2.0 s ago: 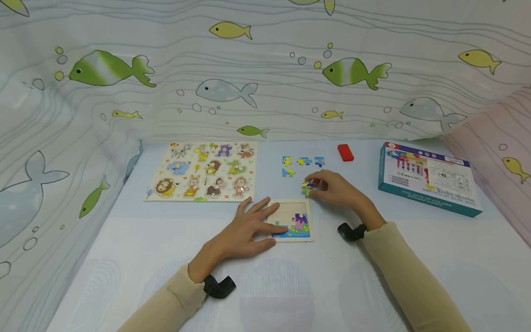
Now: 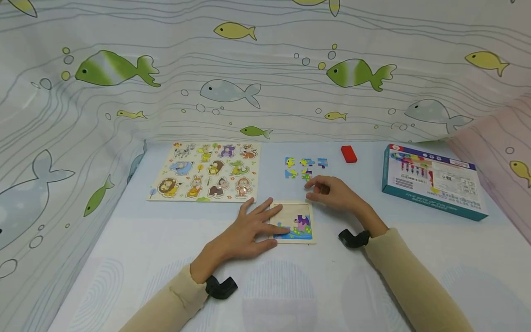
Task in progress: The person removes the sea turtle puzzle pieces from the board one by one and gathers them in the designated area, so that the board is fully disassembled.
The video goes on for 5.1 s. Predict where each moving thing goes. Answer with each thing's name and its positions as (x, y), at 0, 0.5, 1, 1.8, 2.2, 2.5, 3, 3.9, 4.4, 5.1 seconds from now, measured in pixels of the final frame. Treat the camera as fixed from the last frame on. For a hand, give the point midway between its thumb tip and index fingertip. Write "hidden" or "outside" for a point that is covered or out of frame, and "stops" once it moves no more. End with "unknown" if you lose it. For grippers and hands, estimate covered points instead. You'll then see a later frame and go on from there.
purple turtle shell puzzle piece: (302, 220) (301, 217) (302, 214) (302, 215) (302, 214) (307, 201) (320, 189) (324, 183) (323, 181) (323, 176)
right hand: (302, 192) (297, 216) (295, 219) (294, 219) (295, 216) (301, 205) (315, 191) (322, 185) (322, 183) (321, 176)

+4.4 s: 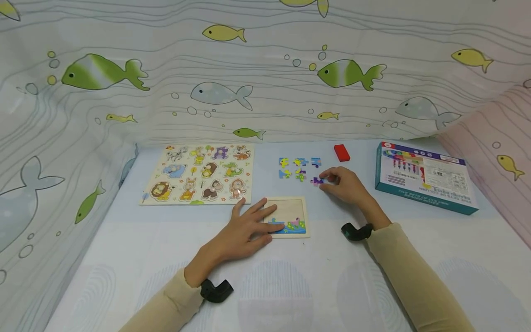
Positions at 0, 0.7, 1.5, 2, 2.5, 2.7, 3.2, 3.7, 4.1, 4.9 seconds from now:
right hand: (316, 182) (315, 176) (316, 173) (315, 175) (290, 198) (281, 212) (273, 224) stops

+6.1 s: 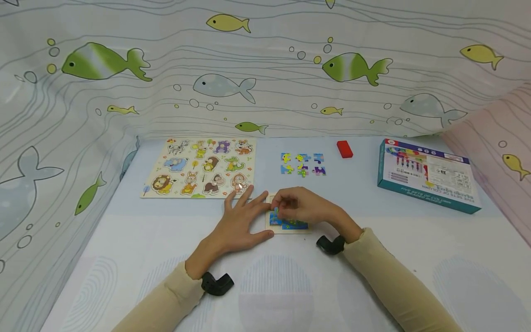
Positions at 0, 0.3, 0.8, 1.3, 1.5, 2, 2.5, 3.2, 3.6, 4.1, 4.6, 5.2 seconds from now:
blue corner puzzle piece: (276, 216) (282, 202) (293, 188) (295, 187) (295, 188) (291, 187) (291, 187) (288, 184) stops
right hand: (270, 214) (277, 197) (289, 185) (289, 189) (289, 190) (285, 189) (282, 190) (279, 185) (282, 186) (284, 220) (283, 227) (285, 226)

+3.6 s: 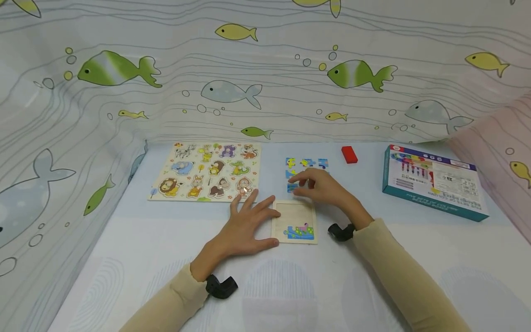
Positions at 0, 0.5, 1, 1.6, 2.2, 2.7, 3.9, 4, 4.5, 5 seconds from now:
blue and green edge puzzle piece: (294, 232) (294, 232) (294, 232) (293, 231) (294, 230) (296, 215) (314, 194) (314, 194) (310, 192) (309, 190)
right hand: (287, 190) (289, 223) (287, 230) (289, 230) (290, 232) (291, 214) (311, 197) (311, 196) (307, 195) (306, 192)

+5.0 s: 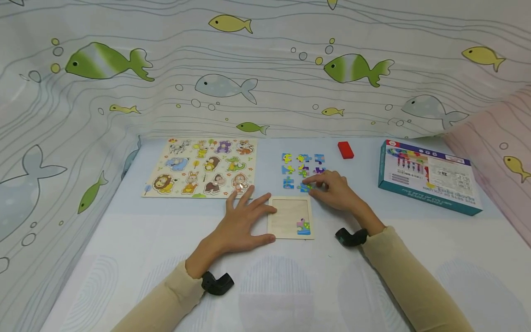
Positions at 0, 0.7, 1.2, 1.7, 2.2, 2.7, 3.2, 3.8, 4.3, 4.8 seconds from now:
right hand: (302, 189) (302, 186) (302, 186) (297, 207) (299, 225) (296, 233) stops

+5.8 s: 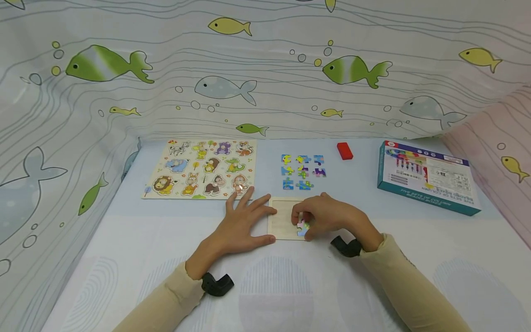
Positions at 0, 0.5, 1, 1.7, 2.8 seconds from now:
pink, green and blue corner puzzle piece: (303, 228) (303, 228) (303, 227) (312, 195) hidden
right hand: (297, 235) (297, 235) (296, 235) (304, 201) unknown

